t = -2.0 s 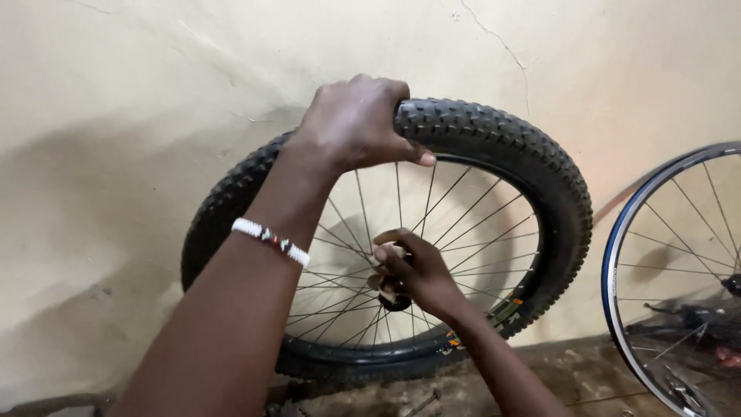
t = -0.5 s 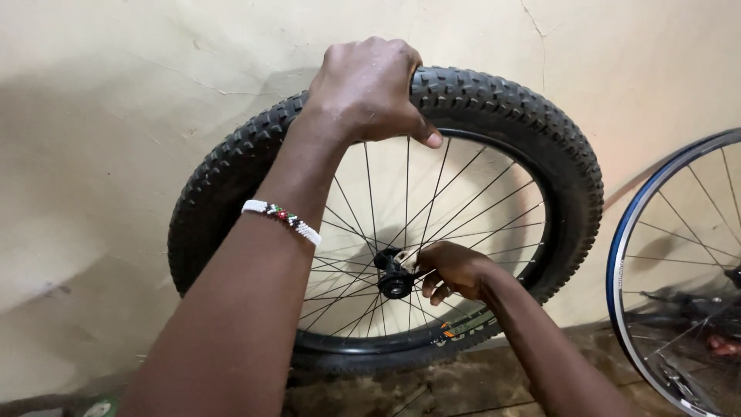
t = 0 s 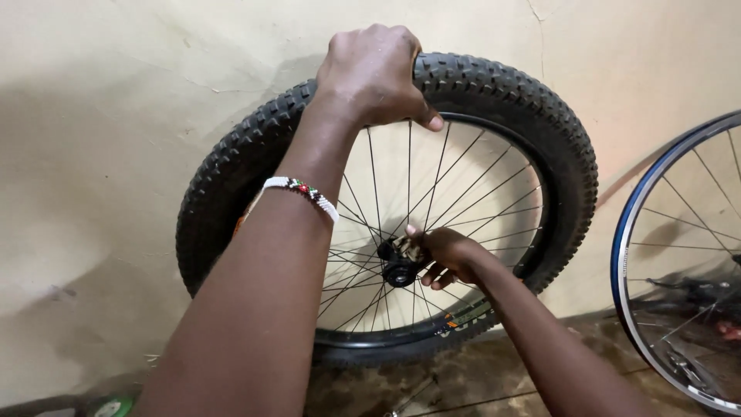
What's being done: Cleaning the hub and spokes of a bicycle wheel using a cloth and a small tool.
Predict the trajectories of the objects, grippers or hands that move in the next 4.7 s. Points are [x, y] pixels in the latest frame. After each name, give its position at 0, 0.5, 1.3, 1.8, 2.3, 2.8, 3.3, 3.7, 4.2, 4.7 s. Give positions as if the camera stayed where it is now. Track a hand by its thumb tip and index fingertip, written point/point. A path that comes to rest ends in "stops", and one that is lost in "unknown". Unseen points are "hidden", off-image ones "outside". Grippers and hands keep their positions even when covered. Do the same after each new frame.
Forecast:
beige cloth rag: [406, 248] [441, 228] [445, 269] [451, 261] [462, 266] [481, 301] [438, 301] [449, 301] [425, 266] [420, 269]
bicycle wheel with fat black knobby tire: [394, 237] [393, 240] [414, 246] [420, 245] [434, 258] [447, 264] stops
left hand: [441, 132]/[405, 90] [444, 122]/[405, 80] [444, 157]/[453, 93] [395, 260]/[395, 257] [407, 262]/[413, 263] [495, 314]/[470, 291] [392, 293]/[394, 281] [422, 328]/[420, 315] [407, 265]/[395, 268] [406, 277]/[390, 273]
right hand: [410, 228]/[412, 261] [458, 226]/[448, 230] [422, 279]/[445, 258] [429, 268]/[446, 255] [444, 275]/[455, 261] [489, 311]/[475, 320] [496, 289]/[475, 296] [496, 274]/[487, 278] [458, 269]/[467, 276] [455, 299]/[460, 315]

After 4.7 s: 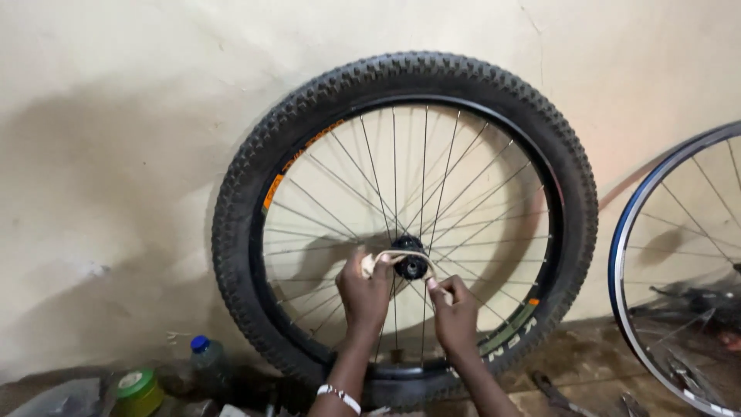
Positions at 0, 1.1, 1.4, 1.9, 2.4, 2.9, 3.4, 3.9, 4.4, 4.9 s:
beige cloth rag: [401, 254] [408, 264] [409, 269] [412, 263] [418, 263] [433, 279] [418, 302] [433, 302] [446, 265] [433, 274]
left hand: [383, 259]/[371, 256] [407, 334]/[399, 318] [414, 321]/[406, 312] [410, 277]/[413, 289] [414, 284]/[408, 286] [402, 299]/[398, 294] [392, 232]/[390, 237] [398, 234]/[393, 239] [405, 243]/[393, 244] [411, 253]/[399, 246]
right hand: [434, 285]/[438, 300] [435, 262]/[439, 275] [438, 269]/[434, 282] [415, 313]/[411, 318] [430, 278]/[428, 242] [451, 260]/[449, 247] [441, 307]/[442, 300] [463, 301]/[463, 289] [475, 253]/[476, 246] [446, 264]/[450, 260]

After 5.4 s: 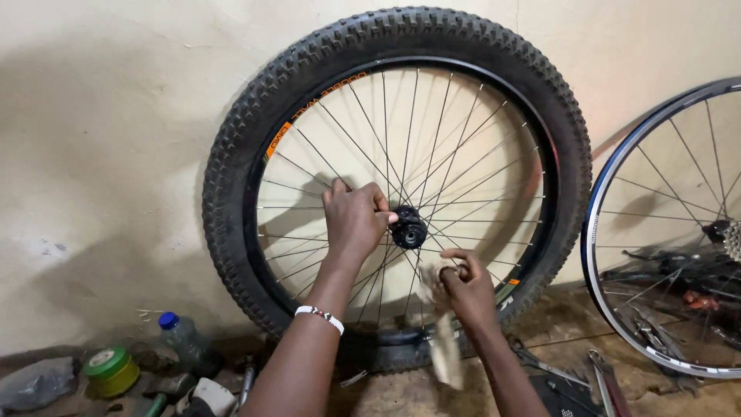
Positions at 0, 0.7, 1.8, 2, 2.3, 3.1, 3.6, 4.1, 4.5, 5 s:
beige cloth rag: [442, 330] [407, 247] [439, 314] [437, 337] [431, 305] [418, 241] [393, 269] [416, 302] [419, 237] [403, 282]
right hand: [447, 275]/[444, 260] [416, 241]/[423, 226] [433, 265]/[434, 277] [458, 277]/[452, 282] [433, 262]/[429, 266] [419, 256]/[417, 242] [412, 235]/[420, 239] [440, 266]/[436, 264] [421, 244]/[427, 234] [425, 240]/[428, 254]

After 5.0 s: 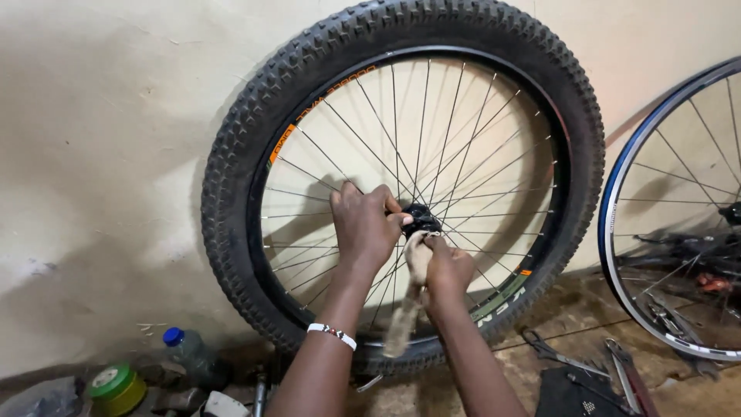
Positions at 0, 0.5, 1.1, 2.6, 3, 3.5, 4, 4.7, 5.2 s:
beige cloth rag: [411, 280] [407, 314] [421, 314] [431, 320] [431, 299] [436, 235] [439, 332] [403, 284] [422, 291]
left hand: [408, 223]/[393, 213] [409, 221]/[393, 213] [409, 219]/[394, 212] [415, 271]/[412, 269] [395, 236]/[391, 234] [404, 268]/[385, 255] [399, 267]/[382, 259] [385, 256]/[379, 252] [400, 266]/[387, 265]
right hand: [433, 237]/[436, 250] [428, 267]/[422, 271] [438, 275]/[434, 270] [454, 278]/[455, 281] [429, 239]/[430, 234] [428, 249]/[432, 235] [420, 245]/[422, 237] [442, 255]/[431, 248] [426, 238]/[437, 229]

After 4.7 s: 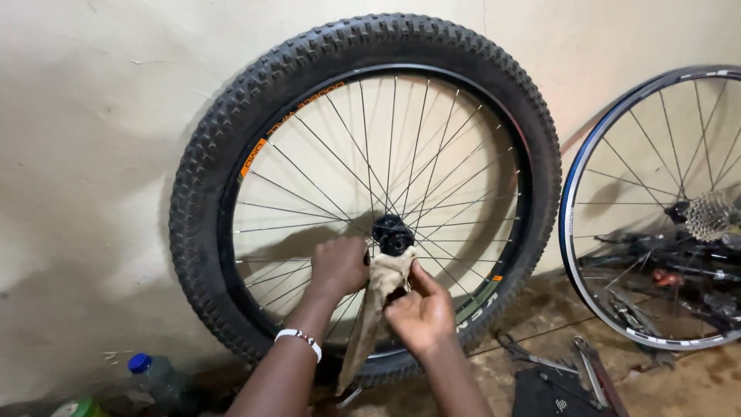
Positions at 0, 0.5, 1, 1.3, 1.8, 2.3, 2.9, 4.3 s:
beige cloth rag: [380, 295] [398, 301] [391, 303] [383, 300] [383, 306] [407, 299] [415, 296] [396, 314]
left hand: [361, 268]/[355, 265] [376, 278]/[363, 277] [370, 271]/[361, 276] [366, 270]/[357, 274] [362, 262]/[357, 268] [372, 278]/[362, 274] stops
right hand: [416, 265]/[405, 259] [400, 249]/[410, 239] [401, 251]/[410, 260] [403, 250]/[405, 263] [400, 265]/[400, 275] [423, 259]/[429, 261] [434, 254]/[448, 248] [407, 265]/[401, 248]

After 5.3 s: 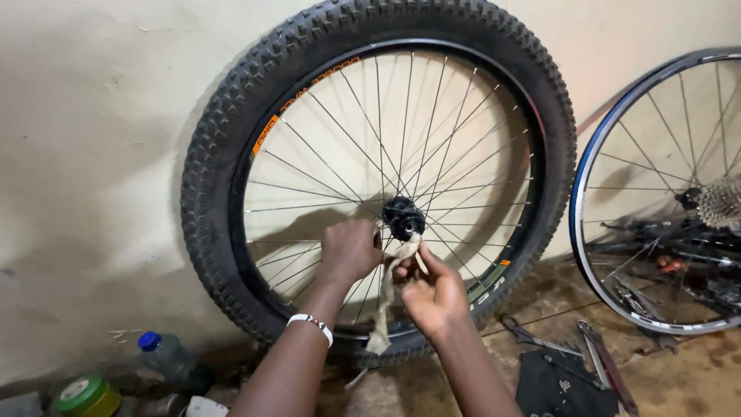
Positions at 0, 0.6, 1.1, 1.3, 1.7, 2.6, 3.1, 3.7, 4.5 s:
beige cloth rag: [389, 284] [399, 282] [411, 294] [414, 293] [407, 290] [398, 262] [420, 300] [416, 236] [410, 240]
right hand: [425, 243]/[424, 246] [413, 241]/[417, 227] [413, 234]/[420, 229] [416, 232]/[423, 228] [408, 228]/[421, 214] [408, 205]/[396, 213] [427, 248]/[428, 257] [412, 243]/[415, 233] [412, 232]/[413, 224]

